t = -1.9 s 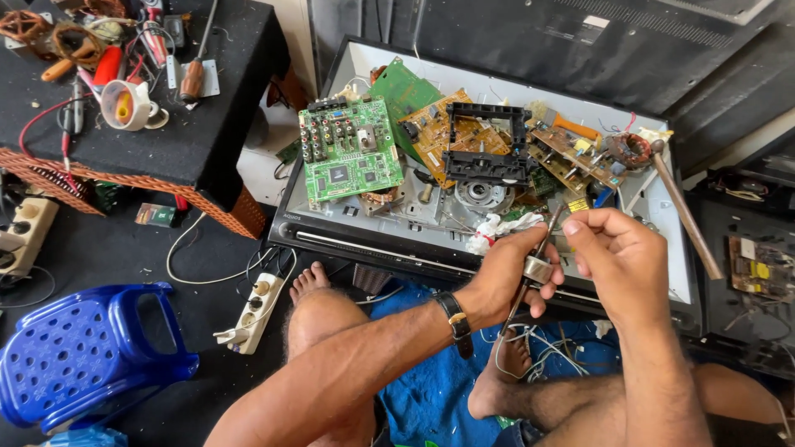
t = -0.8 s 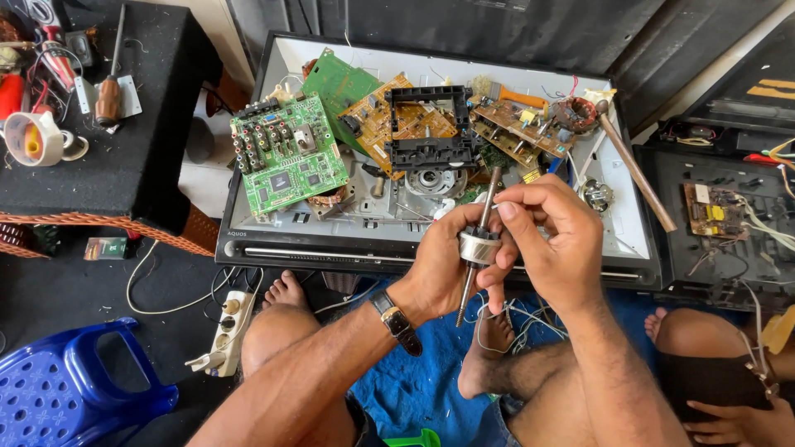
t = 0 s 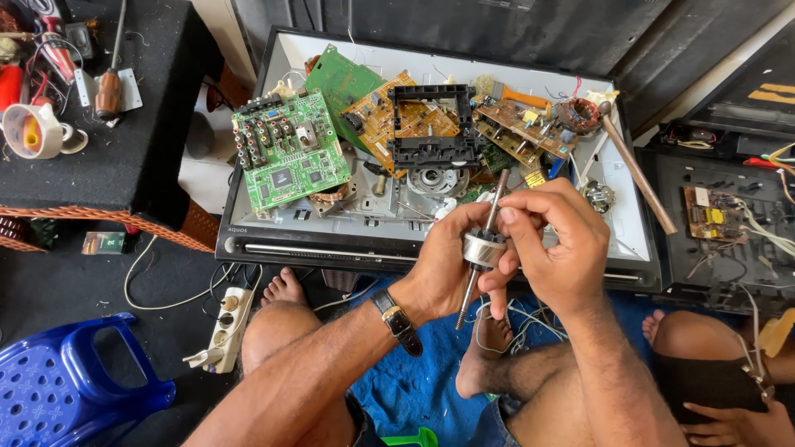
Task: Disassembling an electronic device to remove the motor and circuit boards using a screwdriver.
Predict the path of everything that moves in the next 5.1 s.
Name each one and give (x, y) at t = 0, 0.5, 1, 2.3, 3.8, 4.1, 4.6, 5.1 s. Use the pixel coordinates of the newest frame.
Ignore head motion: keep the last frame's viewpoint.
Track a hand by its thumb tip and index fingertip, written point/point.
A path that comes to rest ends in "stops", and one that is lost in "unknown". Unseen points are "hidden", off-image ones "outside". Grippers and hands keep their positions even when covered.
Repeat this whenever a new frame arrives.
metal motor rotor with shaft: (483, 250) (480, 246) (482, 246) (476, 235) (404, 212) (367, 196) (344, 204) (335, 199)
left hand: (485, 198)/(507, 225) (482, 193)/(508, 225) (484, 193)/(506, 221) (475, 185)/(486, 214) (391, 155)/(412, 185) (342, 141)/(369, 169) (314, 148)/(347, 174) (303, 143)/(337, 170)
right hand: (510, 202)/(503, 197) (503, 207)/(502, 201) (510, 204)/(503, 204) (609, 168)/(605, 168) (620, 188)/(615, 185) (500, 183)/(509, 167) (440, 182)/(438, 121) (434, 181)/(435, 125)

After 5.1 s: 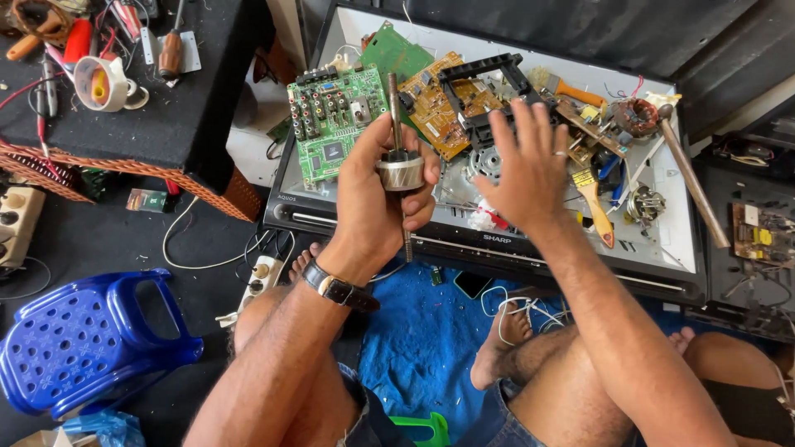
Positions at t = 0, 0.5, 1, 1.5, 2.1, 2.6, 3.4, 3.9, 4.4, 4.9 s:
metal motor rotor with shaft: (401, 171) (387, 169) (391, 168) (396, 171) (388, 168) (365, 162) (345, 168) (370, 172) (401, 176) (409, 181)
perforated silver metal plate: hidden hidden (495, 139) (498, 140) (469, 162) (475, 168) (483, 179) (483, 179) (473, 157) (498, 149)
black plastic frame: (491, 99) (492, 100) (502, 73) (505, 71) (493, 74) (494, 74) (494, 74) (494, 74) (494, 74) (504, 70)
orange-brown square circuit board: (445, 104) (441, 102) (467, 87) (474, 91) (444, 97) (448, 92) (448, 92) (448, 92) (448, 92) (453, 82)
green circuit board with AV jacks: (338, 120) (338, 120) (338, 120) (338, 120) (338, 120) (339, 113) (353, 97) (355, 106) stops
left hand: (379, 112)/(408, 143) (362, 110)/(392, 140) (371, 113)/(394, 145) (380, 115)/(401, 147) (365, 111)/(393, 144) (338, 106)/(368, 137) (312, 111)/(348, 140) (350, 117)/(373, 147) (381, 123)/(413, 150) (392, 127)/(424, 156)
right hand: (481, 170)/(492, 114) (442, 179)/(445, 126) (510, 143)/(518, 101) (517, 151)/(526, 108) (473, 173)/(467, 139) (394, 183)/(404, 157) (397, 157)/(421, 112) (470, 126)/(474, 116) (493, 181)/(501, 196) (534, 159)/(532, 149)

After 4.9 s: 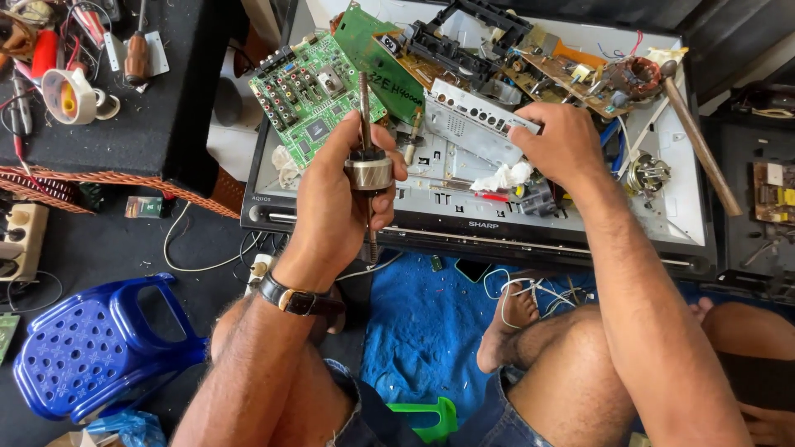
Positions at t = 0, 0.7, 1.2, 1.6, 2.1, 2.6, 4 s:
perforated silver metal plate: (475, 127) (494, 79) (473, 91) (465, 93) (456, 133) (488, 92) (513, 50)
black plastic frame: (466, 41) (470, 22) (451, 27) stops
crumpled white tissue: (503, 178) (503, 178) (503, 178) (503, 178) (503, 178) (503, 178) (488, 156)
right hand: (517, 133)/(515, 123) (547, 100)/(547, 75) (512, 107)/(514, 97) (496, 122)/(494, 101) (480, 155)/(485, 120) (532, 115)/(529, 108) (490, 156)/(492, 161)

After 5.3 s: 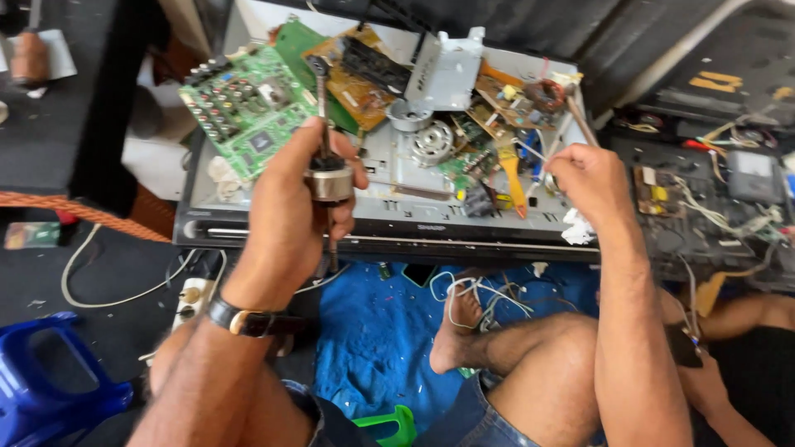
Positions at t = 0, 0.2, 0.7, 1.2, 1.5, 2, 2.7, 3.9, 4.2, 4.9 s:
metal motor rotor with shaft: (328, 184) (334, 183) (346, 184) (348, 184) (345, 182) (349, 181) (350, 183) (365, 172) (364, 173) (365, 162)
red-handled screwdriver: (544, 158) (594, 177) (595, 185) (598, 188) (600, 190) (608, 190) (571, 132) (495, 167) (485, 163) (496, 160)
crumpled white tissue: (576, 226) (606, 235) (602, 241) (604, 240) (609, 244) (593, 230) (530, 187) hidden hidden (518, 218)
left hand: (306, 118)/(344, 149) (313, 119)/(353, 151) (328, 124)/(363, 153) (329, 125)/(365, 153) (324, 122)/(360, 152) (328, 125)/(363, 154) (334, 122)/(363, 153) (366, 150)/(373, 148) (358, 150)/(371, 148) (346, 144)/(375, 132)
right hand: (550, 168)/(546, 169) (599, 184)/(596, 186) (598, 193)/(596, 194) (599, 196)/(598, 199) (599, 201)/(600, 204) (606, 172)/(599, 172) (566, 133)/(566, 123) (492, 173)/(487, 166) (480, 165)/(475, 158) (486, 171)/(478, 149)

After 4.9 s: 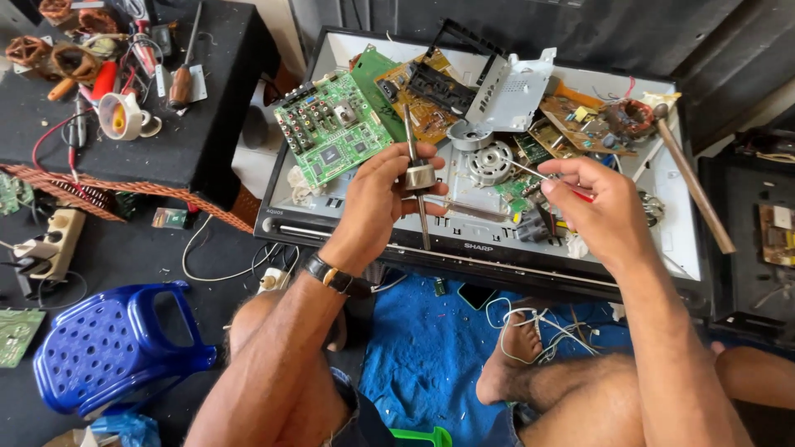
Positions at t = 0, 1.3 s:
metal motor rotor with shaft: (419, 176) (426, 205)
red-handled screwdriver: (559, 183) (514, 220)
left hand: (403, 159)/(431, 149) (386, 144)/(461, 165)
right hand: (546, 193)/(540, 170) (503, 232)/(495, 216)

